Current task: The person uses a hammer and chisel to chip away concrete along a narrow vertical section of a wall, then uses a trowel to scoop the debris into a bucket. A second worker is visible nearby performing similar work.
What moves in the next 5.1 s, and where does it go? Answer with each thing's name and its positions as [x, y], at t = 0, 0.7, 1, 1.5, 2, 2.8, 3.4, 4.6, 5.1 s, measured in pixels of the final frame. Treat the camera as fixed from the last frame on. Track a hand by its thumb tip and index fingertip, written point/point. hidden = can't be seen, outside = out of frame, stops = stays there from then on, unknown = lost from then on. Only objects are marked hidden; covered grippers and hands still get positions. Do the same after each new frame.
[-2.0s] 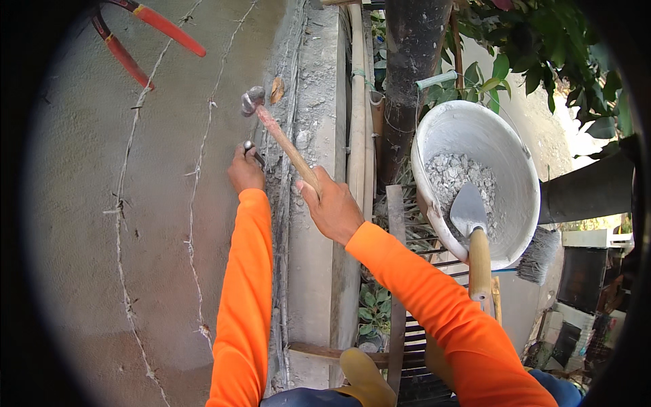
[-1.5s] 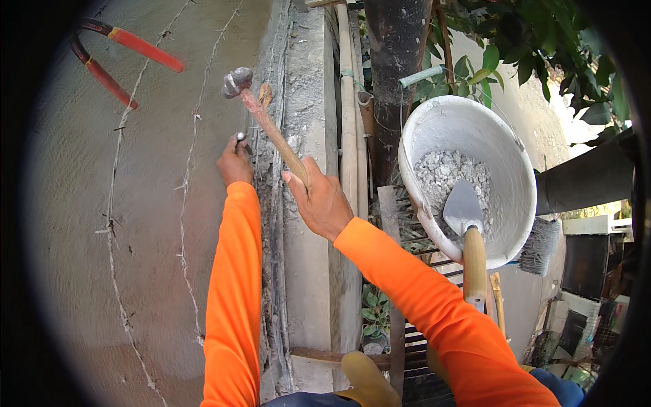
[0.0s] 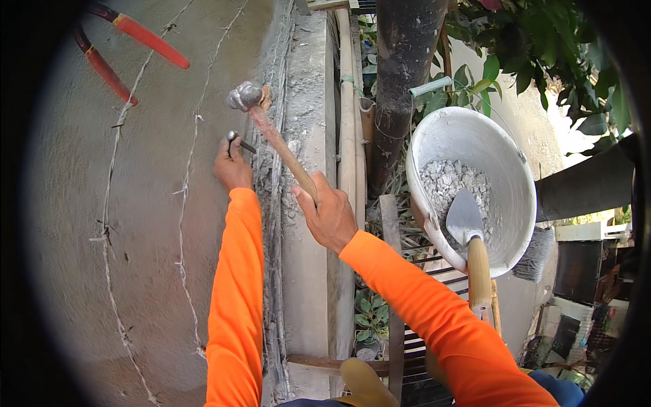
wooden-handled hammer: [277, 142] [288, 168] [281, 171] [282, 175] [288, 188] [289, 165] [290, 209] [281, 199] [280, 189]
steel chisel: [241, 142] [303, 305] [295, 311] [289, 290] [292, 284] [293, 293] [322, 322] [325, 336] [330, 345]
left hand: [235, 138]/[234, 134] [310, 299]/[306, 294] [304, 307]/[298, 298] [290, 289]/[296, 281] [297, 284]/[301, 277] [298, 289]/[304, 286] [303, 304]/[301, 301] [293, 326]/[296, 329] [296, 331]/[299, 335]
right hand: [299, 189]/[311, 188] [294, 186]/[304, 188] [281, 191]/[291, 197] [285, 193]/[294, 194] [294, 211]/[303, 211] [297, 193]/[306, 191] [297, 225]/[306, 220] [281, 232]/[292, 217] [285, 214]/[296, 210]

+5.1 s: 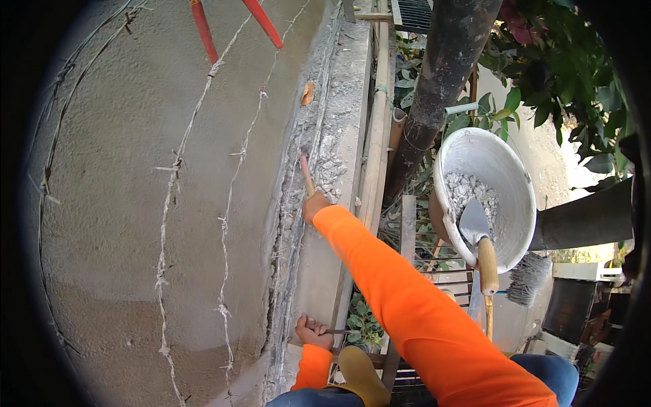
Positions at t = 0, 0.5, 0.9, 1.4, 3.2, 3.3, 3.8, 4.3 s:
wooden-handled hammer: [308, 178] [307, 195] [316, 183] [389, 253] [324, 281] stops
steel chisel: [332, 332] [327, 334] [317, 328] [310, 327] [321, 341] [321, 333] [308, 310] hidden
pointed trowel with wooden handle: [483, 239] [483, 239] [483, 239] [483, 239] [481, 241] [493, 237] [526, 196] [533, 188]
left hand: [301, 314]/[304, 319] [296, 318]/[300, 323] [284, 317]/[289, 321] [277, 314]/[283, 320] [303, 326]/[308, 323] [305, 324]/[310, 320] [319, 330]/[325, 320] [318, 312]/[326, 299]
right hand: [312, 201]/[322, 199] [310, 220]/[315, 214] [320, 214]/[329, 210] [391, 286]/[401, 286] [487, 242]/[494, 233] [499, 240]/[504, 231] [529, 210]/[534, 199] [533, 210]/[541, 195]

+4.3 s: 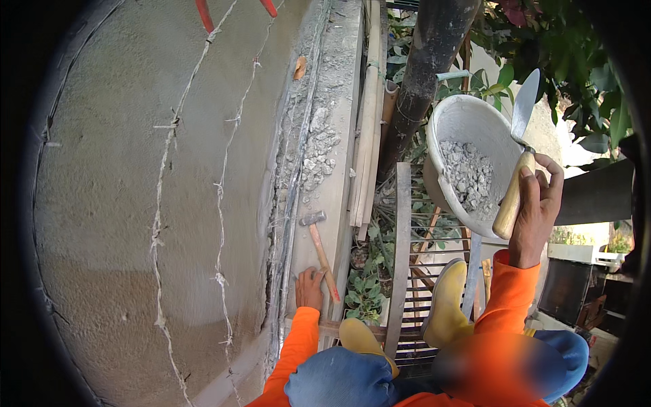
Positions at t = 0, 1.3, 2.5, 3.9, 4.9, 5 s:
wooden-handled hammer: [320, 252] [308, 264] [295, 273] stops
pointed trowel with wooden handle: [527, 150] [353, 238] [311, 211] [310, 177] [321, 242] [317, 204]
left hand: [316, 285]/[324, 271] [303, 264]/[311, 261] [290, 270]/[299, 269] stops
right hand: [528, 170]/[535, 157] [355, 247]/[358, 243] [316, 210]/[319, 220] [308, 179]/[309, 184] [327, 236]/[345, 244] [321, 202]/[336, 214]

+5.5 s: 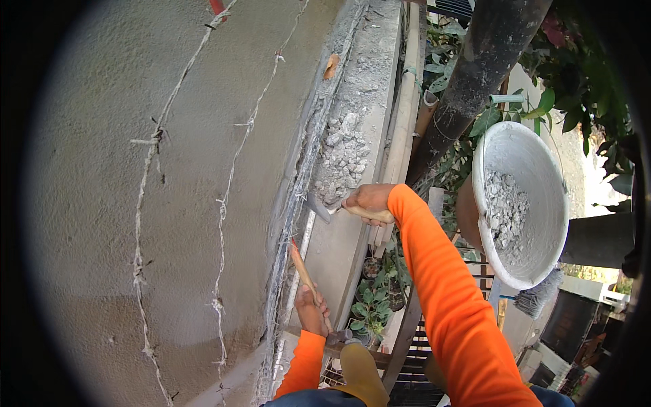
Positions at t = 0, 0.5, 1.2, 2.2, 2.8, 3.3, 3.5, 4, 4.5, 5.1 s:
pointed trowel with wooden handle: [339, 209] [338, 235] [341, 209] [337, 199] [350, 197] [347, 186] [349, 184] [354, 187] [355, 181] [517, 206]
right hand: [343, 203]/[357, 218] [343, 236]/[350, 246] [349, 205]/[353, 218] [343, 204]/[341, 212] [336, 202]/[356, 195] [337, 189]/[350, 184] [339, 189]/[350, 185] [344, 191]/[359, 185] [346, 186]/[362, 178] [532, 207]/[520, 214]

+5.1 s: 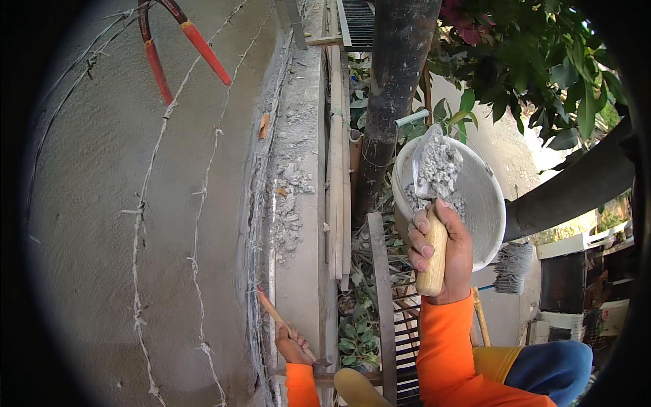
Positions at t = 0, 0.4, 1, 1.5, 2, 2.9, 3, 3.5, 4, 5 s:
pointed trowel with wooden handle: [432, 203] [307, 269] [289, 222] [282, 227] [287, 223] [286, 251] [288, 249] [291, 248] [295, 245] [363, 240]
right hand: [446, 200]/[437, 209] [315, 269]/[310, 281] [287, 227]/[290, 237] [286, 226]/[286, 235] [291, 222]/[291, 230] [281, 256]/[297, 247] [280, 253]/[296, 245] [285, 255]/[298, 248] [289, 250]/[300, 243] [377, 253]/[365, 254]

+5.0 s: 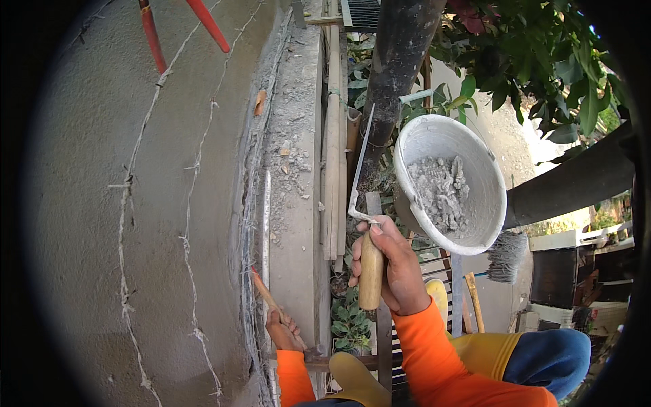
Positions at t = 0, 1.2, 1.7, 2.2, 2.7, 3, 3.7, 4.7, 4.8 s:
pointed trowel with wooden handle: [364, 218] [332, 224] [325, 193] [309, 182] [294, 176] [296, 176] [438, 188] [317, 213] [322, 218]
right hand: [378, 232]/[366, 233] [320, 229]/[332, 228] [316, 193]/[329, 194] [302, 186]/[311, 189] [288, 179]/[297, 180] [288, 179]/[295, 180] [439, 182]/[419, 193] [313, 226]/[319, 218] [317, 229]/[324, 222]

